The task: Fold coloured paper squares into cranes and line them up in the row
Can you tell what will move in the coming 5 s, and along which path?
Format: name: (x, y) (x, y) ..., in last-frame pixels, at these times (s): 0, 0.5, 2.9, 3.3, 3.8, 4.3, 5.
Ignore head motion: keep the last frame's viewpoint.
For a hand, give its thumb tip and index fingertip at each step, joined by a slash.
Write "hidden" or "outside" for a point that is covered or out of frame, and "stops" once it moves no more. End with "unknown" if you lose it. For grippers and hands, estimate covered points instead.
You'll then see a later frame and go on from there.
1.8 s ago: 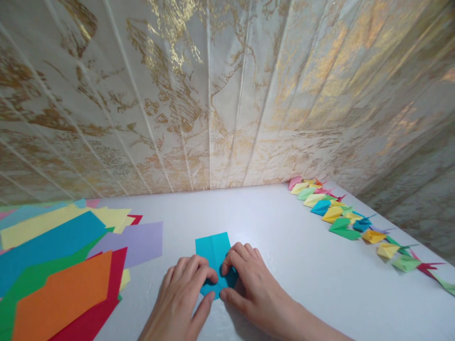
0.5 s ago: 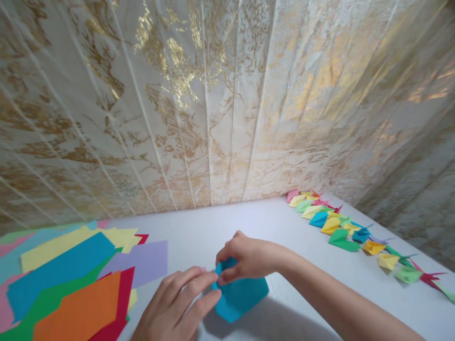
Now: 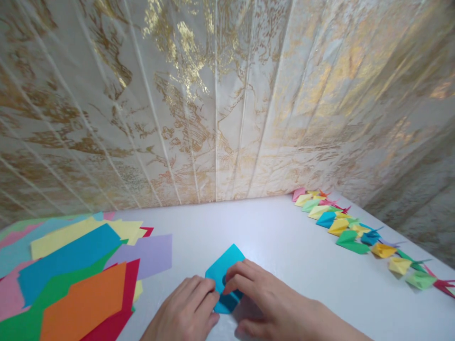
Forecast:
right hand: (239, 333)/(221, 300) (227, 322)/(218, 302) (222, 287)/(230, 282) (226, 284)/(233, 278) stops

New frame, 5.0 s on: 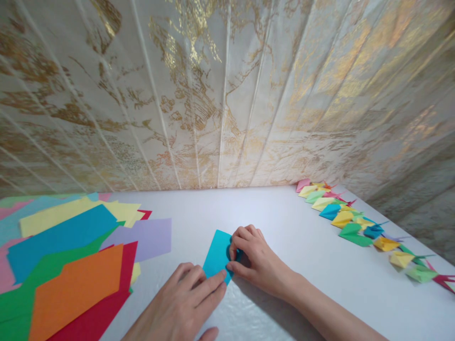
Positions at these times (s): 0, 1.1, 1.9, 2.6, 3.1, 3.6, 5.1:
left hand: (220, 320)/(229, 290) (200, 317)/(225, 297) (191, 323)/(224, 294) (207, 329)/(229, 305) (206, 329)/(231, 299) (207, 325)/(231, 298) unknown
right hand: (229, 268)/(232, 264) (229, 276)/(227, 270) (228, 267)/(228, 269) (230, 266)/(229, 269) (229, 266)/(229, 269) (231, 266)/(229, 268) (236, 288)/(231, 264)

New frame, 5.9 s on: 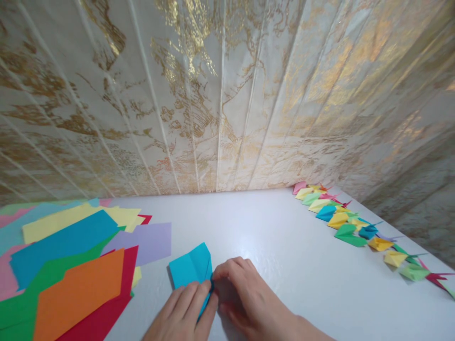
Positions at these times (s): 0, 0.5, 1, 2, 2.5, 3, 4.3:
turquoise folded origami paper: (207, 271) (192, 278) stops
right hand: (233, 304)/(216, 288) (220, 309)/(212, 302) (219, 305)/(214, 306) (220, 292)/(218, 292) (216, 290)/(212, 293) (220, 291)/(212, 292) (232, 292)/(214, 302)

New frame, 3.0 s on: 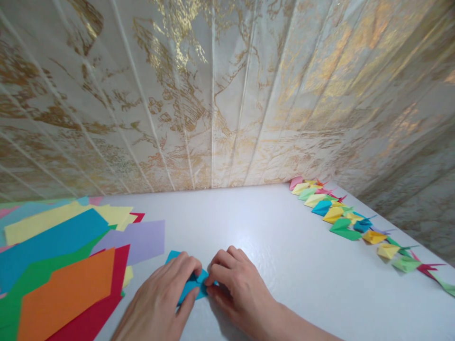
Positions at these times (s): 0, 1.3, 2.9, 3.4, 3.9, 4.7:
turquoise folded origami paper: (187, 277) (186, 279) (179, 282) (203, 275) (202, 271) (202, 264)
left hand: (194, 283)/(198, 287) (195, 283)/(201, 285) (156, 314)/(183, 286) (203, 310)/(202, 291) (200, 311)/(199, 294) (194, 277)/(190, 291)
right hand: (214, 288)/(205, 289) (226, 289)/(207, 300) (209, 314)/(200, 306) (228, 292)/(205, 292) (219, 288)/(208, 291) (211, 276)/(216, 280)

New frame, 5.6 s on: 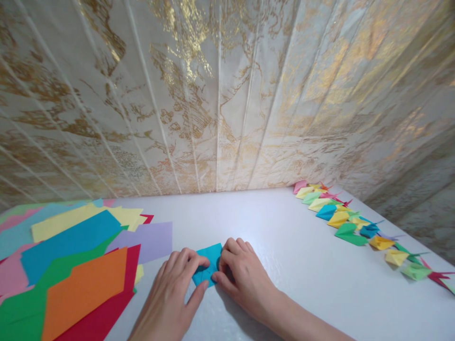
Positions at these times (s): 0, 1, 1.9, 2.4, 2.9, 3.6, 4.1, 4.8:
turquoise folded origami paper: (208, 265) (208, 270) (211, 285) (208, 281) (209, 276) stops
left hand: (204, 278)/(209, 270) (194, 290)/(205, 270) (199, 317)/(207, 299) unknown
right hand: (216, 274)/(221, 276) (223, 286)/(213, 268) (230, 305)/(220, 298) (226, 301)/(219, 303) (220, 300)/(221, 303) (218, 290)/(224, 293) (218, 288)/(224, 291) (210, 301)/(220, 286)

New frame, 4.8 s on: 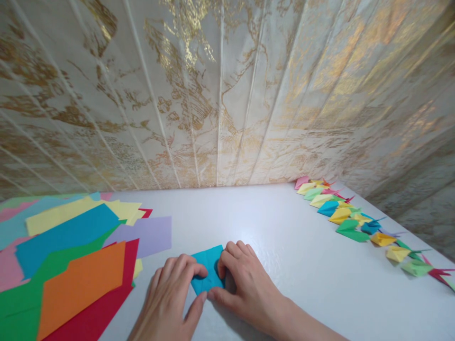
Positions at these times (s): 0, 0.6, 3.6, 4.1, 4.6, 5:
right hand: (210, 296)/(220, 280) (234, 285)/(216, 273) (215, 296)/(217, 295) (214, 290)/(217, 288) (217, 288)/(215, 280) (224, 281)/(214, 277)

